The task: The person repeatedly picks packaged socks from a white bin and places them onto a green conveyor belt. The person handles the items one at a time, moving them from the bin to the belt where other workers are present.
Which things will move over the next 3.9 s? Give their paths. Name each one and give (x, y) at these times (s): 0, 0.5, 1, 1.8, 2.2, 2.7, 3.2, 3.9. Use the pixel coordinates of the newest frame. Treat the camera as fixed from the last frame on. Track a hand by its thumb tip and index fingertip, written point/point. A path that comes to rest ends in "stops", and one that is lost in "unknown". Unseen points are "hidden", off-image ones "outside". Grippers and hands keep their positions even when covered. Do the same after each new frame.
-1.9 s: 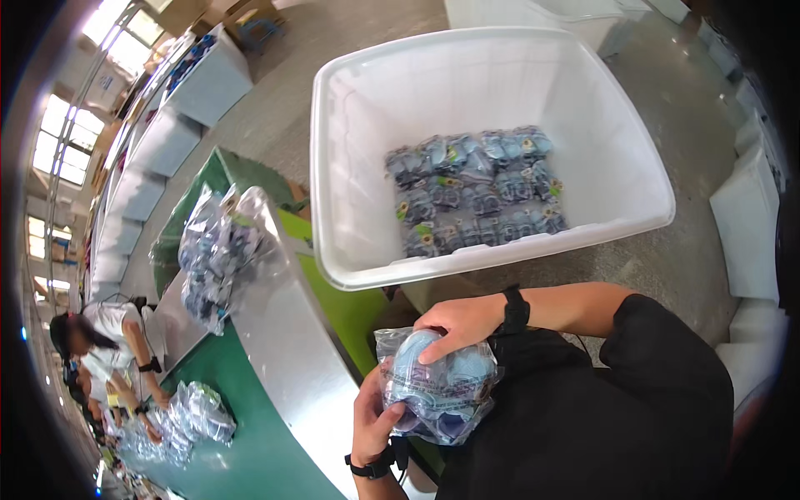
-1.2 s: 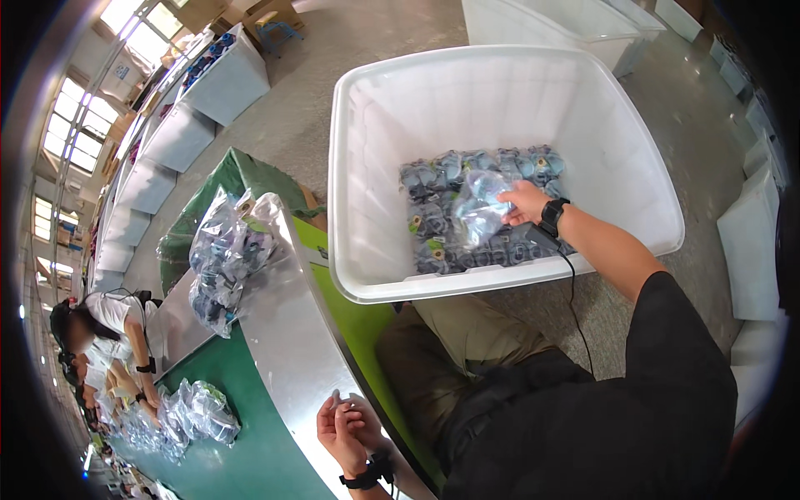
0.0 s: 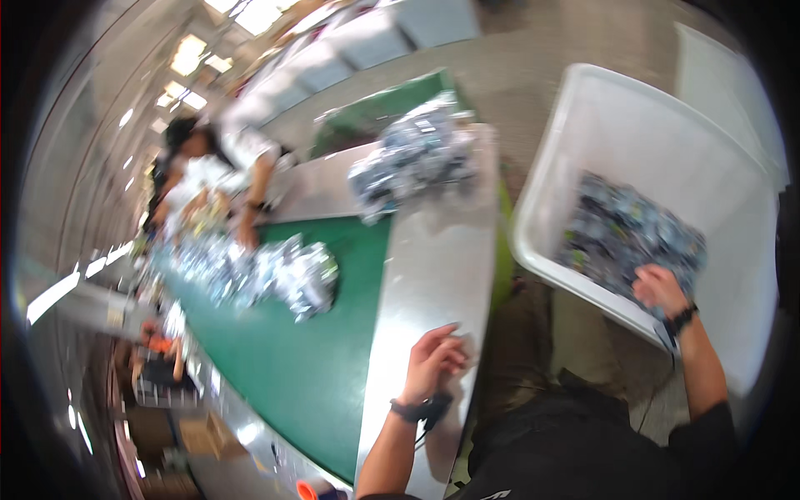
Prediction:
bagged pair of blue sandals: (309, 278) (309, 278) (328, 274) (390, 308) (423, 312) (523, 372) (596, 336) (625, 238)
left hand: (451, 343)/(455, 329) (345, 292)/(331, 285) (328, 284)/(323, 289) (356, 328)/(352, 317) (385, 334)/(384, 312) (468, 365)/(487, 328) (486, 355)/(494, 331) (424, 358)/(429, 338)
right hand: (643, 272)/(638, 277) (631, 288)/(630, 286) (632, 284)/(633, 285) (627, 286)/(627, 286) (624, 290)/(625, 287) (569, 305)/(551, 314) (626, 284)/(614, 278) (644, 287)/(640, 286)

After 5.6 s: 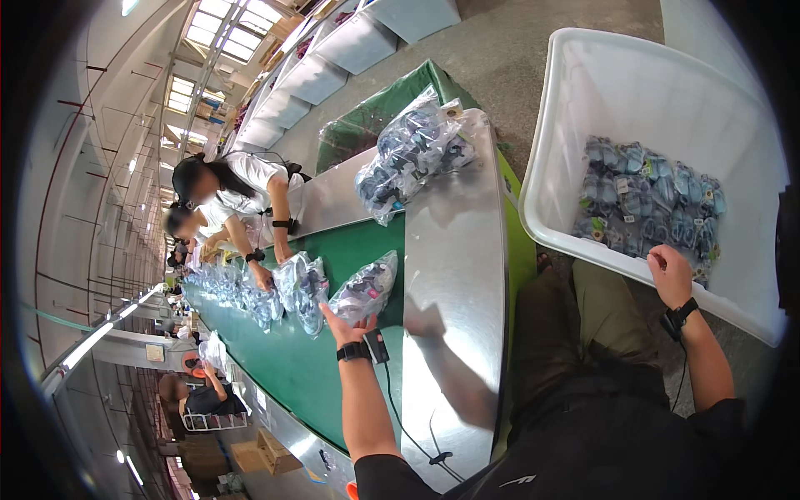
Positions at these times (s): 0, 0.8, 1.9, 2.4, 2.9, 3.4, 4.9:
bagged pair of blue sandals: (364, 290) (457, 320) (529, 348) (527, 372) (602, 335) (669, 196) (669, 196)
left hand: (322, 306)/(344, 308) (413, 359)/(438, 323) (485, 346)/(516, 322) (495, 347)/(525, 330) (529, 326)/(547, 323) (472, 341)/(487, 335) (359, 323)/(354, 322)
right hand: (653, 258)/(656, 257) (607, 281)/(591, 275) (589, 324)/(562, 308) (591, 298)/(572, 306) (644, 281)/(636, 289) (705, 218)/(703, 223) (668, 269)/(669, 260)

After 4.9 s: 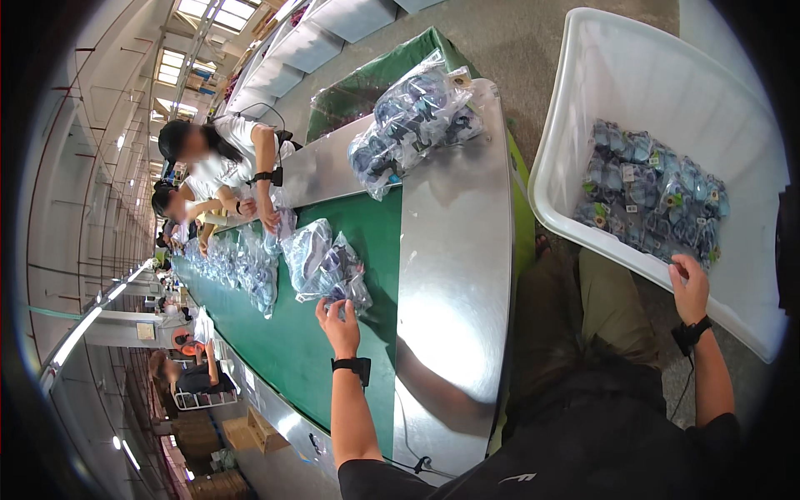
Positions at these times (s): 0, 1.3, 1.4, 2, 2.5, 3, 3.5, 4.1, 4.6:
bagged pair of blue sandals: (341, 275) (345, 271) (346, 275) (573, 395) (677, 285) (720, 221) hidden hidden hidden
bagged pair of blue sandals: (306, 254) (306, 254) (306, 254) (306, 254) (306, 254) (306, 254) (306, 254) (355, 238) (378, 239)
left hand: (349, 303)/(344, 302) (332, 291)/(345, 278) (333, 296)/(345, 282) (524, 389)/(539, 334) (542, 336)/(541, 303) (490, 335)/(495, 313) (434, 322)/(433, 304) (339, 262)/(321, 267) (378, 276)/(358, 275)
right hand: (675, 268)/(677, 259) (673, 263)/(675, 257) (673, 261)/(674, 255) (583, 317)/(567, 321) (715, 257)/(701, 251) (739, 235)/(739, 235) (656, 269)/(657, 255) (665, 250)/(665, 243) (665, 246)/(665, 239)

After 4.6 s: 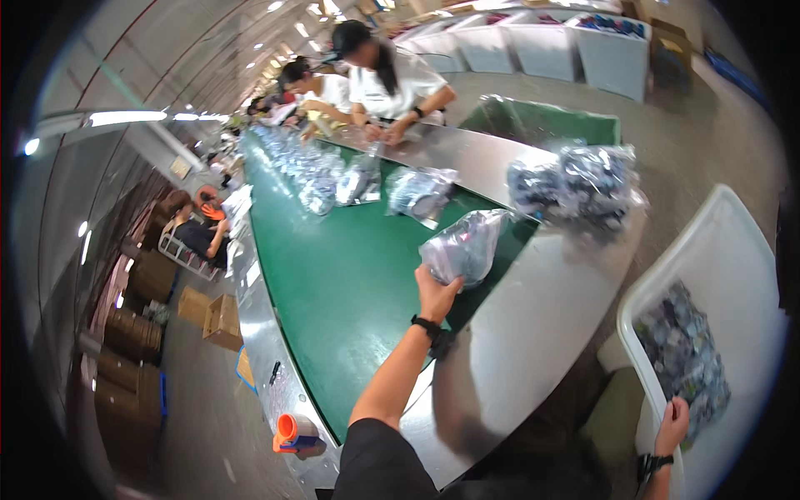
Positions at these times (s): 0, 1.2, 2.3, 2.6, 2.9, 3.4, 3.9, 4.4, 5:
bagged pair of blue sandals: (465, 247) (544, 347) (566, 396) (564, 400) (574, 405) (543, 436) (629, 437) (716, 434) (724, 412)
left hand: (458, 278)/(439, 264) (523, 364)/(499, 320) (545, 420)/(567, 399) (535, 419)/(553, 398) (539, 415)/(556, 401) (514, 390)/(552, 390) (568, 394)/(586, 413) (555, 383)/(565, 389) (536, 394)/(545, 389)
right hand: (672, 405)/(675, 401) (623, 392)/(628, 373) (607, 422)/(603, 398) (608, 422)/(604, 391) (612, 425)/(607, 393) (620, 445)/(646, 400) (660, 460)/(679, 434) (710, 452)/(717, 449) (673, 455)/(677, 447)

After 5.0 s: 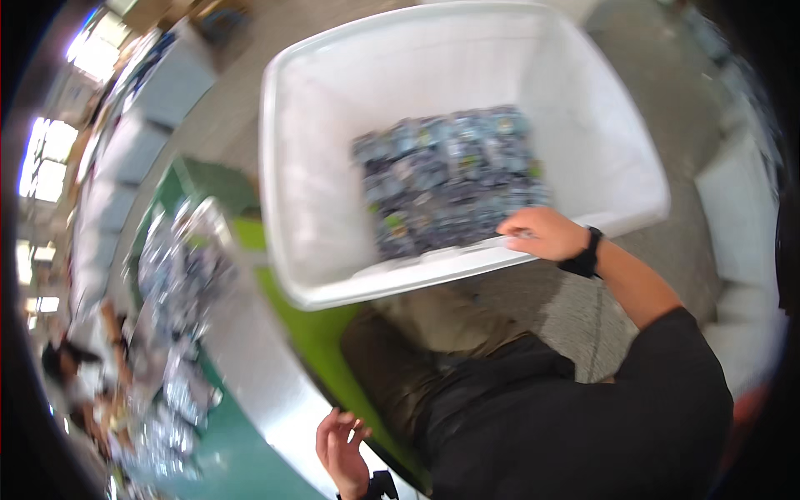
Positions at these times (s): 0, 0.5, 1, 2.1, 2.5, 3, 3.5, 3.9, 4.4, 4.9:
bagged pair of blue sandals: (190, 387) (190, 387) (206, 368) (254, 397) (314, 378) (374, 386) (390, 393) (419, 431) (464, 175) hidden
left hand: (332, 430)/(336, 411) (234, 407)/(229, 404) (205, 385)/(202, 398) (254, 421)/(242, 419) (290, 422)/(286, 388) (351, 421)/(320, 385) (345, 425)/(355, 387) (359, 420)/(391, 387) (334, 422)/(349, 393) (301, 437)/(300, 420)
right hand: (516, 245)/(510, 233) (497, 240)/(497, 236) (502, 227)/(506, 226) (491, 237)/(493, 234) (449, 282)/(442, 271) (405, 361)/(381, 338) (420, 365)/(384, 324) (449, 405)/(410, 384) (500, 197)/(500, 168) (500, 235)/(495, 222)

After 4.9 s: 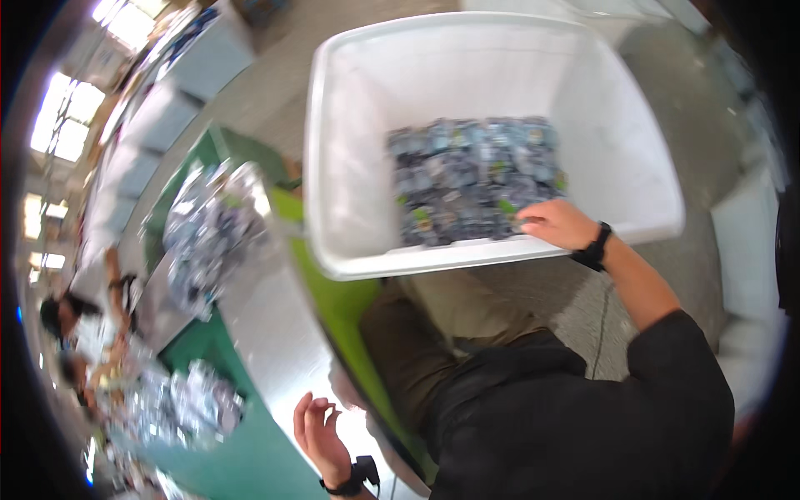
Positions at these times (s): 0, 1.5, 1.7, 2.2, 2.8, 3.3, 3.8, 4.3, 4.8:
bagged pair of blue sandals: (212, 400) (231, 392) (266, 411) (266, 402) (329, 403) (473, 403) (486, 180) hidden hidden
bagged pair of blue sandals: hidden (208, 395) (208, 395) (208, 395) (208, 395) (208, 395) (208, 395) (208, 395) (226, 389)
left hand: (309, 410)/(310, 393) (247, 393)/(239, 391) (282, 421)/(262, 423) (273, 423)/(261, 423) (316, 436)/(279, 393) (408, 424)/(365, 352) (333, 407)/(321, 383) (283, 414)/(275, 402) (217, 405)/(217, 415)
right hand: (528, 231)/(524, 219) (516, 210)/(524, 214) (517, 212)/(523, 215) (516, 215)/(520, 216) (468, 252)/(459, 249) (449, 369)/(422, 347) (525, 182)/(525, 172) (509, 234)/(502, 225) (500, 236)/(501, 229)

